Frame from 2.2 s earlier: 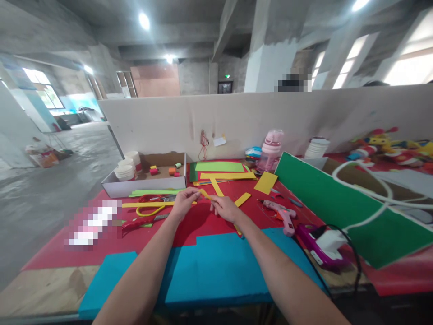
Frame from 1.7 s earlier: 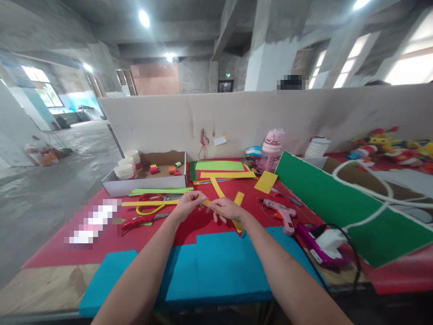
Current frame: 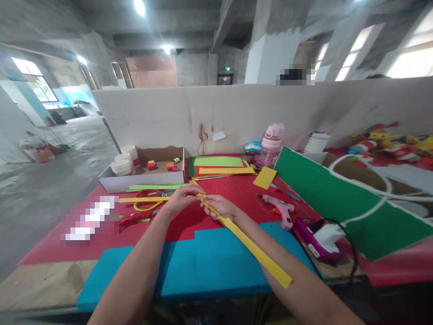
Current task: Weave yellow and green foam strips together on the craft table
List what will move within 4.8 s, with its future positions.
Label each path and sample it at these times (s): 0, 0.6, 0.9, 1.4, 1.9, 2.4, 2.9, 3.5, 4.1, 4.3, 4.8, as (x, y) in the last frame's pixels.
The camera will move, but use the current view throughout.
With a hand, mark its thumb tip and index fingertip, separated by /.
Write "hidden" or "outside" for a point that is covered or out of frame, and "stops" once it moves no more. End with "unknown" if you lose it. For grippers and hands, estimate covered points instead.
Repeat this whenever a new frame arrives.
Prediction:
long yellow foam strip: (244, 238) (248, 238) (244, 241) (239, 236) (235, 240) (235, 238) (218, 231) (222, 229) (225, 229) stops
left hand: (202, 198)/(205, 194) (202, 201)/(204, 201) (202, 198)/(201, 201) (202, 195)/(198, 196) (204, 194)/(201, 190) (204, 195)/(202, 196) (189, 184)/(188, 187) (200, 186)/(197, 189) (204, 194)/(203, 194) (204, 194)/(202, 196) (205, 193)/(200, 197)
right hand: (202, 199)/(202, 205) (202, 201)/(201, 209) (201, 200)/(200, 209) (197, 203)/(199, 211) (199, 199)/(199, 208) (200, 198)/(201, 209) (212, 187)/(207, 191) (198, 196)/(203, 197) (202, 195)/(205, 198) stops

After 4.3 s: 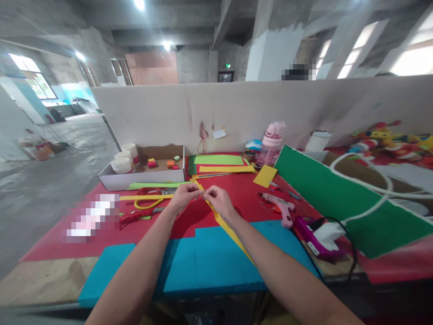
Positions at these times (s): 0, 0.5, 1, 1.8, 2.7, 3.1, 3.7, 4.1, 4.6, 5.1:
left hand: (204, 192)/(202, 194) (206, 191)/(200, 195) (204, 194)/(205, 192) (205, 192)/(201, 195) (201, 187)/(196, 191) (202, 187)/(198, 191) (205, 191)/(199, 194) (195, 183)/(193, 187) (207, 193)/(204, 195) (204, 191)/(198, 195)

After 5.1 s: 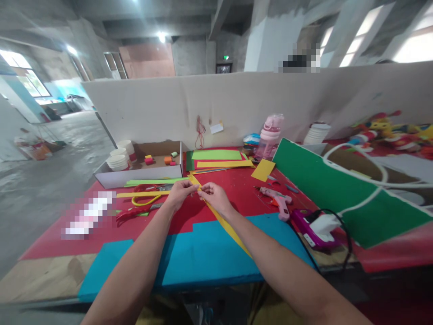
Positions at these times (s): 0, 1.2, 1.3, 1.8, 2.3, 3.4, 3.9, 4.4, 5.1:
long yellow foam strip: (223, 222) (220, 193) (221, 194) (222, 196) (222, 196) (220, 196) (215, 196) stops

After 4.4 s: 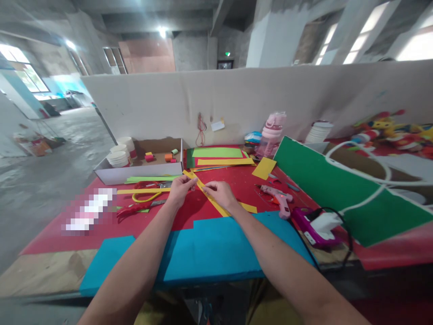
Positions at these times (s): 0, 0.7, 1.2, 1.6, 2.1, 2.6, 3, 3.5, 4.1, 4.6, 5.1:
long yellow foam strip: (216, 193) (216, 193) (214, 193) (213, 192) (211, 190) (210, 190) (208, 189) (204, 187) (204, 187) (201, 185) (201, 185)
left hand: (198, 179)/(194, 184) (198, 178)/(194, 183) (201, 181)/(196, 186) (186, 170)/(185, 176) (200, 180)/(196, 186) stops

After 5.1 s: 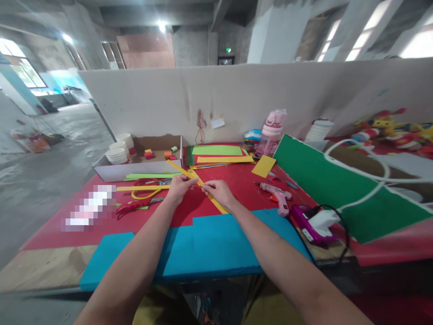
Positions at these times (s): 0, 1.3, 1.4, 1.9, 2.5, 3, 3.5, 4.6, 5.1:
long yellow foam strip: (200, 182) (196, 179) (196, 179) (191, 176) (191, 176) (190, 176) (184, 171) (183, 172) (176, 169)

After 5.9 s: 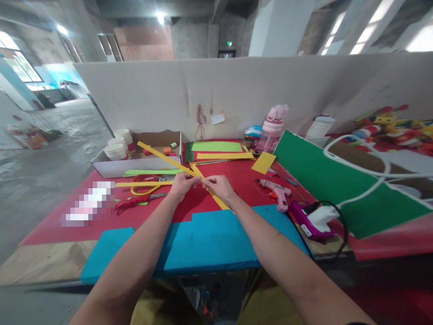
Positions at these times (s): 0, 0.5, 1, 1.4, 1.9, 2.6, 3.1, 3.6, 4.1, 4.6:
long yellow foam strip: (176, 163) (173, 164) (168, 165) (174, 164) (176, 167) (191, 174) (196, 174) (206, 173) stops
left hand: (202, 177)/(198, 182) (200, 174)/(195, 180) (197, 174)/(192, 179) (196, 175)/(192, 179) (195, 173)/(192, 177) (197, 170)/(194, 174) (201, 172)/(198, 177) (191, 168)/(188, 173) (202, 176)/(200, 182) (202, 174)/(202, 185)
right hand: (202, 180)/(202, 185) (200, 182)/(201, 183) (202, 179)/(201, 184) (208, 173)/(207, 182) (202, 180)/(204, 190) (199, 174)/(199, 180) (204, 172)/(204, 186) (211, 169)/(214, 185) (209, 171)/(213, 186) (204, 173)/(205, 181)

